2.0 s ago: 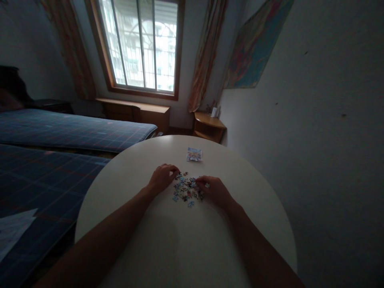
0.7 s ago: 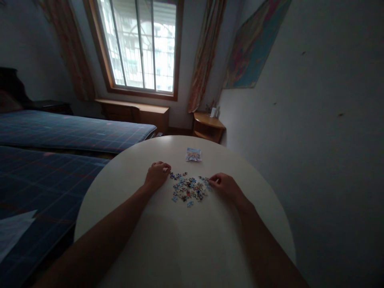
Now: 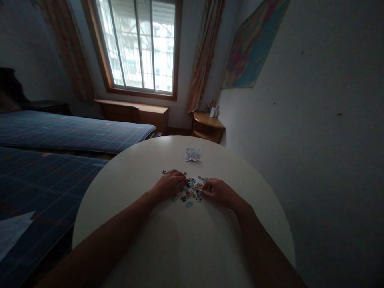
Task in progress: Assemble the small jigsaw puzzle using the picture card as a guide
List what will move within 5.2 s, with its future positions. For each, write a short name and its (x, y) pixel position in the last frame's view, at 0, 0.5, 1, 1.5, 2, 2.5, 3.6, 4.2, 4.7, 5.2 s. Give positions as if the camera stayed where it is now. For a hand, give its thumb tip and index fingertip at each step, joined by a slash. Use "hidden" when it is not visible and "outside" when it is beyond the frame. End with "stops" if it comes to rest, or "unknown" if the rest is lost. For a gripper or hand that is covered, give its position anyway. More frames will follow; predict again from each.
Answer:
pile of small jigsaw pieces: (191, 190) (190, 189) (190, 189) (190, 189) (190, 189) (191, 188) (191, 189) (187, 181) stops
left hand: (185, 184)/(189, 184) (179, 175)/(182, 176) (171, 170)/(173, 170) (161, 166)/(161, 168) (183, 188)/(182, 186) (179, 194)/(181, 192) (184, 185)/(185, 183) (178, 187)/(180, 185) (180, 181)/(180, 183) (180, 172)/(180, 174)
right hand: (202, 192)/(203, 192) (216, 179)/(214, 179) (222, 179)/(221, 180) (225, 177)/(225, 179) (211, 182)/(210, 182) (201, 193)/(199, 190) (202, 189)/(198, 187) (183, 197)/(180, 193) (186, 198)/(182, 195) (189, 202)/(187, 202)

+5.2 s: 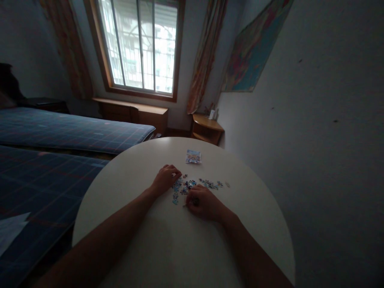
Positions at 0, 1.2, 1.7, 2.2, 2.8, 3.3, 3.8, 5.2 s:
pile of small jigsaw pieces: (189, 186) (188, 189) (186, 191) (190, 193) (189, 192) (187, 193) (192, 194) (193, 179)
left hand: (181, 174)/(181, 176) (183, 185)/(180, 173) (184, 182)/(181, 172) (181, 181)/(179, 172) (175, 179)/(174, 171) (186, 186)/(181, 172) (189, 191)/(186, 174) (174, 168)/(180, 167)
right hand: (190, 204)/(188, 205) (189, 196)/(195, 179) (188, 196)/(189, 181) (228, 183)/(225, 182) (223, 182)/(220, 182) (185, 201)/(188, 182) (199, 187)/(207, 177) (174, 205)/(175, 187)

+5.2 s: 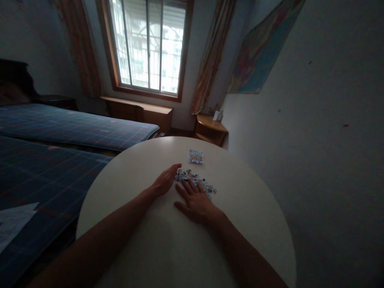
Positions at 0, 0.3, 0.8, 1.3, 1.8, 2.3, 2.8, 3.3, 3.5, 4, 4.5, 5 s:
pile of small jigsaw pieces: (194, 178) (193, 174) (192, 172) (196, 175) (196, 176) (188, 169) (193, 171) (196, 173) (193, 170) stops
light blue jigsaw piece: hidden hidden hidden hidden hidden hidden hidden hidden hidden (194, 186) (189, 192) (188, 194)
left hand: (175, 167)/(182, 166) (188, 187)/(187, 172) (186, 186)/(186, 173) (194, 190)/(190, 170) (193, 187)/(190, 169) (187, 178)/(186, 168) (186, 177)/(187, 166) (180, 173)/(184, 171) (178, 172)/(180, 172) (174, 181)/(176, 177) (179, 179)/(183, 173) (182, 185)/(186, 179)
right hand: (174, 203)/(175, 185) (186, 188)/(191, 177) (197, 184)/(198, 174) (197, 182)/(200, 173) (201, 181)/(214, 174) (188, 176)/(193, 165) (209, 166)/(204, 168) (222, 171)/(217, 168) (210, 181)/(207, 179) (196, 195)/(192, 192) (189, 195)/(187, 184) (191, 191)/(191, 180)

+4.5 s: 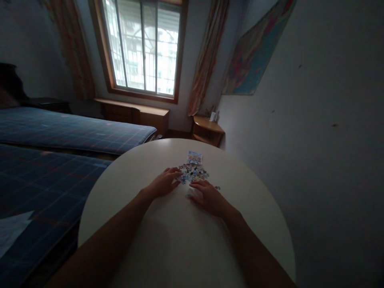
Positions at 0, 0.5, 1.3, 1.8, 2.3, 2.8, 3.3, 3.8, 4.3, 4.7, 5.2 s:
left hand: (180, 181)/(183, 175) (182, 187)/(187, 181) (188, 194)/(187, 175) (188, 190)/(190, 190) (188, 192)/(190, 194) (188, 193)/(189, 195) (188, 193)/(189, 194) (179, 186)/(182, 178) (181, 187)/(183, 178) (189, 196)/(190, 192) (189, 195)/(188, 194)
right hand: (190, 197)/(188, 186) (192, 193)/(191, 182) (197, 193)/(189, 185) (191, 198)/(188, 197) (197, 194)/(195, 192) (197, 195)/(195, 193) (197, 195)/(194, 193) (206, 189)/(203, 190) (200, 192)/(199, 191) (197, 195)/(195, 194) (197, 197)/(196, 195)

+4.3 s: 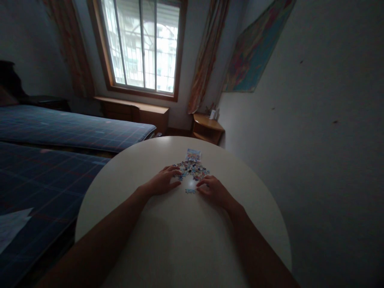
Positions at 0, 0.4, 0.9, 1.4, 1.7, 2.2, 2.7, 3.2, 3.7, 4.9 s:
left hand: (179, 184)/(181, 176) (187, 193)/(188, 189) (187, 192)/(186, 191) (188, 192)/(186, 191) (189, 192)/(188, 191) (190, 192)/(192, 190) (190, 194)/(193, 197) (190, 196)/(193, 198) (190, 194)/(193, 196) (177, 178)/(182, 173)
right hand: (198, 189)/(197, 188) (194, 192)/(193, 191) (195, 193)/(194, 192) (196, 193)/(195, 191) (192, 195)/(192, 192) (197, 187)/(195, 190) (201, 190)/(197, 191) (199, 190)/(198, 192) (198, 191)/(197, 192) (204, 183)/(201, 182)

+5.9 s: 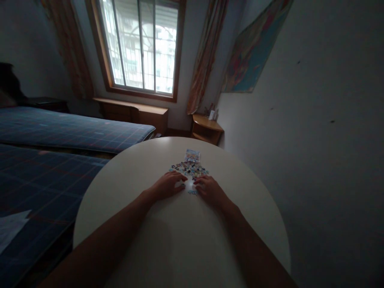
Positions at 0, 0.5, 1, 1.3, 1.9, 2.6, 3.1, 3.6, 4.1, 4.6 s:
light blue jigsaw piece: (191, 193) (191, 193) (187, 191) (187, 191) (186, 191) (183, 191) stops
light blue jigsaw piece: (195, 194) (195, 194) (191, 192) (191, 191) (190, 191) (188, 192) stops
left hand: (183, 186)/(186, 182) (180, 183)/(185, 178) (184, 184)/(186, 178) (187, 193)/(188, 176) (184, 190)/(185, 175) (175, 174)/(175, 169) (166, 172)/(168, 169) (166, 172)/(167, 171) (168, 189)/(168, 189) (177, 191)/(180, 188)
right hand: (197, 187)/(193, 185) (196, 188)/(192, 186) (192, 189)/(185, 185) (198, 188)/(191, 186) (199, 190)/(197, 189) (201, 188)/(199, 187) (209, 176)/(209, 173) (211, 176)/(208, 176) (192, 189)/(189, 184) (190, 194)/(187, 189)

